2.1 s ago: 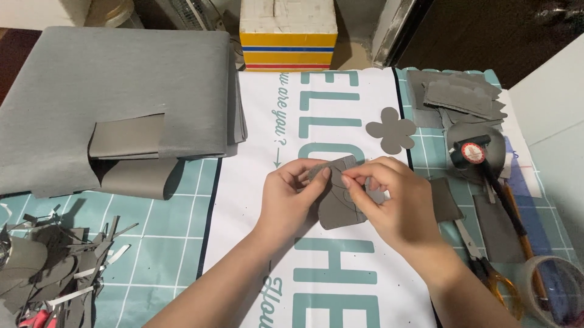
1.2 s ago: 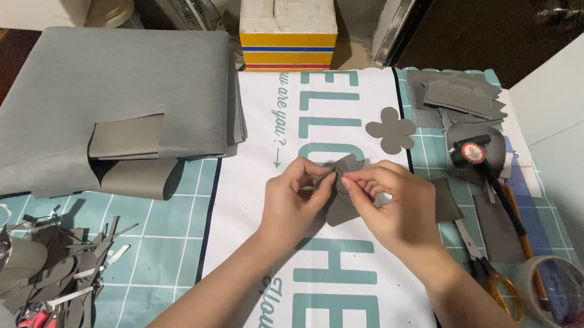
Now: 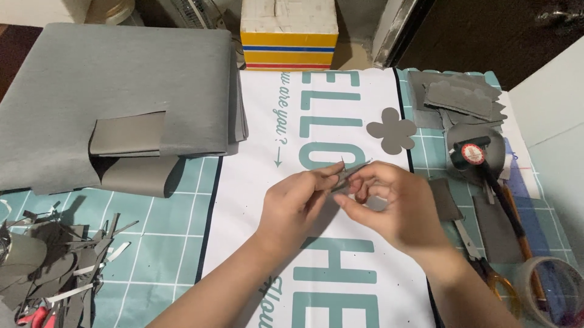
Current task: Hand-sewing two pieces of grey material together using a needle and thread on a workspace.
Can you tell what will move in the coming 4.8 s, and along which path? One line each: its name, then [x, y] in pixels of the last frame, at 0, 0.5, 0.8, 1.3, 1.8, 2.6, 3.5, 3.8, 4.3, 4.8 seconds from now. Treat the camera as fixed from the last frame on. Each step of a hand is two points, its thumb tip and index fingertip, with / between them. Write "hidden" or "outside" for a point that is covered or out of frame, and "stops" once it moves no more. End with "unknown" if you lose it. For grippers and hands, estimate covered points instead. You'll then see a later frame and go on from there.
grey layered piece with scalloped trim: [341, 180] [343, 181] [341, 188] [346, 197] [365, 203] [340, 218] [334, 221] [334, 219] [288, 207] [335, 191]
sewing needle with thread: [343, 162] [343, 162] [345, 168] [356, 177] [374, 168] hidden [388, 150] [441, 126] hidden hidden
left hand: [333, 185]/[333, 186] [339, 187]/[339, 184] [333, 184]/[335, 182] [341, 186]/[344, 182] [356, 201]/[363, 201] [340, 185]/[342, 185] [338, 179]/[340, 176] [331, 180]/[334, 181] [297, 171]/[299, 176] [328, 172]/[326, 168]
right hand: [340, 201]/[349, 186] [347, 193]/[354, 193] [343, 211]/[349, 213] [365, 174]/[358, 178] [382, 167]/[383, 183] [499, 137]/[496, 125] [390, 155]/[388, 167] [443, 128]/[429, 153] [481, 140]/[499, 136] [421, 146]/[396, 133]

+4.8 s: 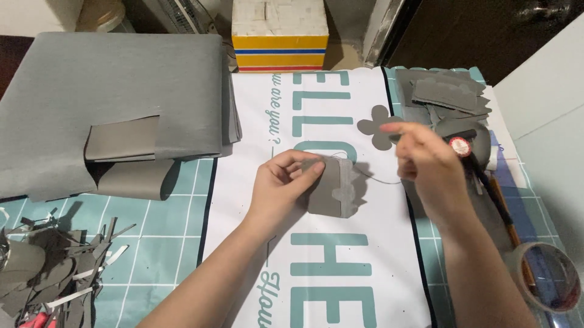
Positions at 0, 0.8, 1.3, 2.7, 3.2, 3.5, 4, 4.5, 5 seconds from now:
grey layered piece with scalloped trim: [328, 187] [329, 193] [328, 194] [329, 192] [327, 191] [328, 190] [327, 192] [320, 183] [305, 211]
sewing needle with thread: hidden [343, 168] [341, 169] [341, 166] [342, 167] [338, 166] [338, 166] [367, 144] [320, 186]
left hand: [320, 169]/[318, 165] [323, 172]/[323, 166] [324, 173]/[323, 167] [324, 169]/[322, 163] [325, 171]/[327, 163] [322, 170]/[328, 164] [326, 171]/[330, 166] [311, 160]/[316, 154] [309, 174]/[325, 171]
right hand: [408, 140]/[385, 129] [352, 173]/[354, 170] [353, 175]/[351, 171] [352, 176]/[350, 169] [351, 175]/[350, 167] [350, 173]/[349, 169] [348, 175]/[348, 169] [372, 155]/[374, 150] [327, 191]/[328, 185]

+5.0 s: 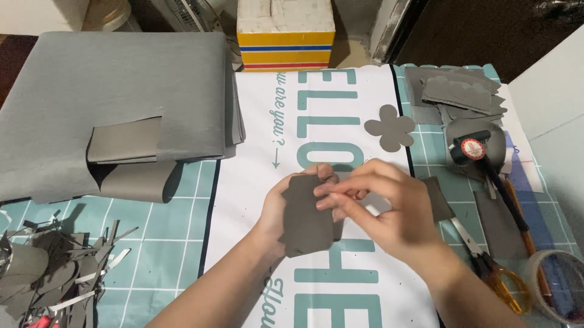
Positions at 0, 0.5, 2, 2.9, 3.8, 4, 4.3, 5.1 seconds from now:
grey layered piece with scalloped trim: [308, 216] [307, 220] [335, 221] [335, 207] [324, 182] [336, 185] [337, 191] [341, 194]
sewing needle with thread: [324, 191] [323, 190] [351, 173] [363, 152] [351, 164] [348, 167] [345, 171] [345, 173]
left hand: [313, 178]/[329, 175] [313, 181]/[330, 179] [331, 179]/[328, 180] [333, 179]/[329, 178] [304, 162]/[305, 162] [321, 166]/[321, 157] [327, 172]/[331, 164] [332, 175]/[332, 166]
right hand: [331, 196]/[332, 190] [332, 200]/[331, 194] [358, 183]/[352, 178] [369, 157]/[367, 150] [549, 151]/[553, 162] [393, 166]/[399, 169] [352, 180]/[355, 177] [356, 181]/[356, 177]

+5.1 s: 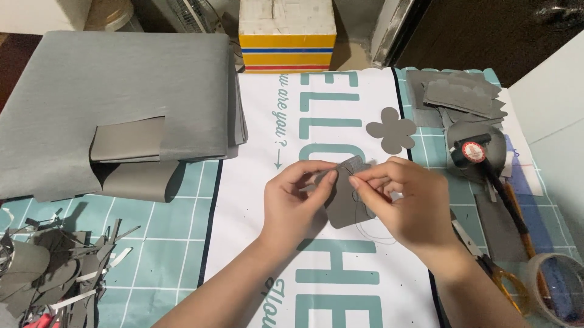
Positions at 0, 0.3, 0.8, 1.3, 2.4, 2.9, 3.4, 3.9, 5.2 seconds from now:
grey layered piece with scalloped trim: [343, 194] [349, 197] [346, 195] [360, 225] [344, 193] [358, 196] [356, 196] [358, 198] [351, 205]
sewing needle with thread: [348, 173] [351, 178] [347, 175] [385, 155] hidden hidden hidden hidden hidden
left hand: [334, 176]/[334, 167] [346, 187]/[351, 180] [340, 182]/[343, 174] [357, 200]/[358, 194] [322, 165]/[331, 161] [330, 173]/[341, 172] [338, 180]/[340, 174] [337, 182]/[337, 175] [335, 185]/[336, 182]
right hand: [358, 182]/[358, 177] [359, 186]/[360, 178] [352, 183]/[358, 179] [398, 158]/[394, 166] [479, 150]/[482, 146] [369, 177]/[370, 190] [369, 180]/[369, 191] [372, 179]/[369, 192] [362, 185]/[361, 199]

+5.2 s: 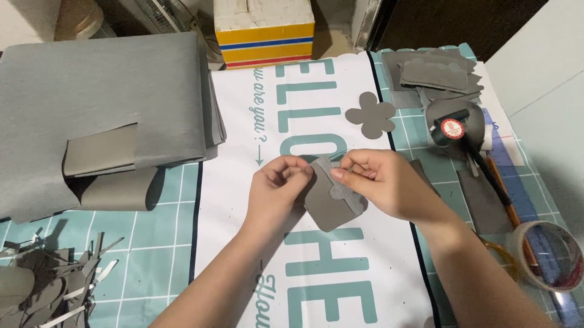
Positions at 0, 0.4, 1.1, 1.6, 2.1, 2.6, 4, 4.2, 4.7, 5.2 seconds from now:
grey layered piece with scalloped trim: [331, 194] [330, 193] [321, 188] [314, 193] [315, 190] [315, 191] [289, 217] stops
sewing needle with thread: hidden hidden [343, 153] [333, 156] [327, 163] [326, 161] [309, 183] [308, 183] [308, 183] [311, 177]
left hand: [314, 176]/[315, 173] [318, 177]/[317, 171] [317, 167]/[317, 161] [312, 162]/[319, 159] [315, 166]/[314, 157] [317, 166]/[316, 159] [301, 172]/[309, 180] [305, 176]/[310, 180] [302, 174]/[307, 181] [305, 169]/[312, 178]
right hand: [341, 173]/[341, 187] [340, 173]/[340, 186] [350, 151]/[352, 148] [341, 159]/[342, 153] [337, 170]/[338, 162] [338, 170]/[338, 164] [322, 191]/[321, 182] [324, 191]/[321, 183] [325, 190]/[319, 182] [327, 181]/[321, 178]

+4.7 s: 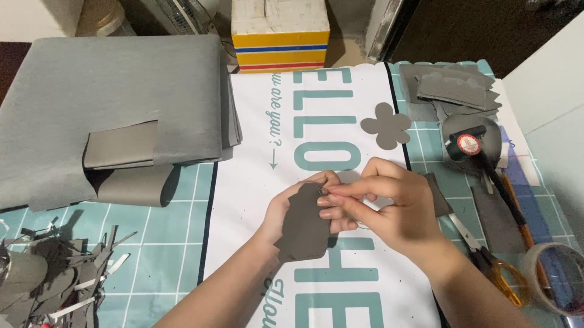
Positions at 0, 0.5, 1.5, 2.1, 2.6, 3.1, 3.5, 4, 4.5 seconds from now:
grey layered piece with scalloped trim: [304, 223] [306, 220] [330, 224] [331, 218] [329, 214] [324, 223] [322, 228] [327, 216] [335, 218]
sewing needle with thread: [325, 190] [328, 185] [347, 181] [349, 174] [346, 175] [347, 184] [343, 186] [346, 174] [343, 174]
left hand: [319, 181]/[323, 189] [323, 177]/[330, 186] [335, 183]/[340, 184] [332, 180]/[331, 179] [332, 179]/[329, 176] [334, 184]/[332, 180] stops
right hand: [341, 198]/[336, 191] [344, 190]/[339, 187] [353, 181]/[349, 183] [357, 181]/[350, 175] [357, 181]/[350, 174] [355, 180]/[349, 182] [354, 185]/[345, 188] [360, 183]/[346, 163] [355, 179]/[348, 160]

